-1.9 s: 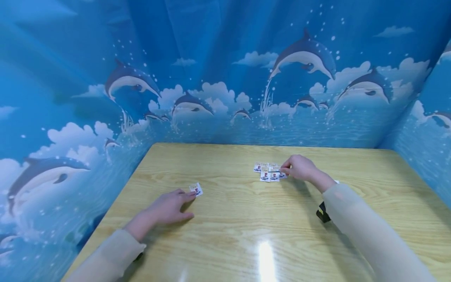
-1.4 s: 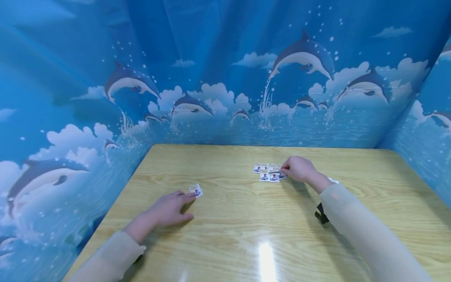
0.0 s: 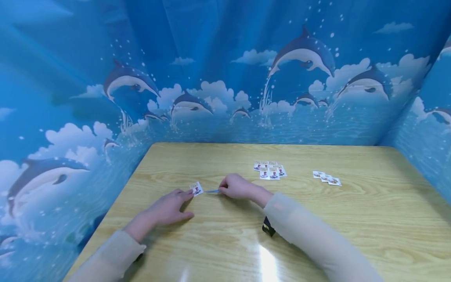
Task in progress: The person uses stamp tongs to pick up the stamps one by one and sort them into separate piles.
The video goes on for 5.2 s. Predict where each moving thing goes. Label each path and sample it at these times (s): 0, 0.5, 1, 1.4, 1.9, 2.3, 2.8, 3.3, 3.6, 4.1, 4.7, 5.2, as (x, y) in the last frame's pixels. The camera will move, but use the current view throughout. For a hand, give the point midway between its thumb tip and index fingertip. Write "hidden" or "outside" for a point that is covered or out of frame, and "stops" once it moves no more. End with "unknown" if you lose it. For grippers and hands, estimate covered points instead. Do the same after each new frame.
metal stamp tongs: (214, 191) (207, 193) (206, 192) (207, 190) (209, 189) (223, 182) (254, 190) (270, 208) (270, 215) (271, 210) stops
white stamp with red and blue figure: (197, 189) (197, 189) (196, 188) (196, 188) (198, 186) (210, 179) (239, 185) (255, 204) (255, 210) (256, 209) (255, 211) (253, 214)
left hand: (193, 204) (193, 203) (193, 203) (193, 204) (193, 203) (200, 195) (226, 204) (245, 219) (245, 222) stops
right hand: (218, 193) (212, 196) (210, 196) (210, 194) (212, 190) (227, 184) (259, 193) (275, 211) (276, 218) (275, 213) (274, 206) (273, 207)

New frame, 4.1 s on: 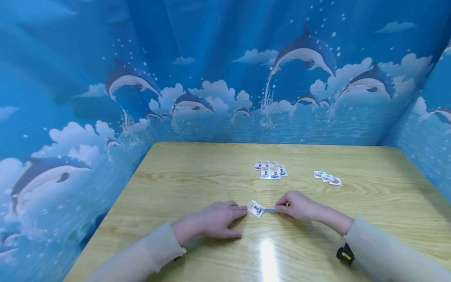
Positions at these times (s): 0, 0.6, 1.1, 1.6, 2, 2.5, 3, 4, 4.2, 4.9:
metal stamp tongs: (271, 209) (268, 206) (269, 207) (261, 199) (261, 200) (264, 200) (258, 199) (265, 202) stops
left hand: (245, 223) (246, 223) (246, 222) (247, 235) (247, 235) (247, 235) (246, 235) (247, 235) (246, 235) (246, 229)
right hand: (276, 213) (274, 206) (274, 207) (266, 197) (265, 197) (269, 198) (261, 194) (269, 198) stops

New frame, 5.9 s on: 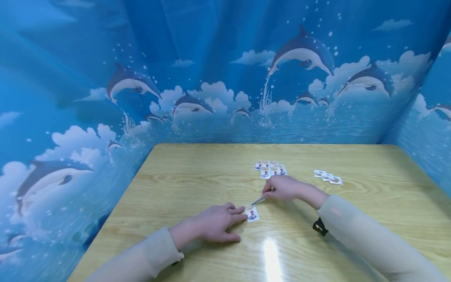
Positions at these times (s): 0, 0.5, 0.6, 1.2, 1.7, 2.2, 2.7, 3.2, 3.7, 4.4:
metal stamp tongs: (259, 201) (261, 201) (260, 201) (262, 199) (262, 197) (264, 200) (263, 202) (265, 199) (274, 177) hidden
white stamp with red and blue figure: (252, 213) (252, 214) (252, 214) (252, 213) (251, 212) (251, 212) (251, 212) (253, 208) (262, 187) hidden
left hand: (245, 227) (245, 226) (245, 226) (248, 232) (247, 232) (247, 232) (247, 232) (245, 227) (231, 202) unknown
right hand: (263, 197) (264, 198) (264, 198) (265, 196) (265, 195) (270, 198) (266, 200) (269, 196) (279, 178) unknown

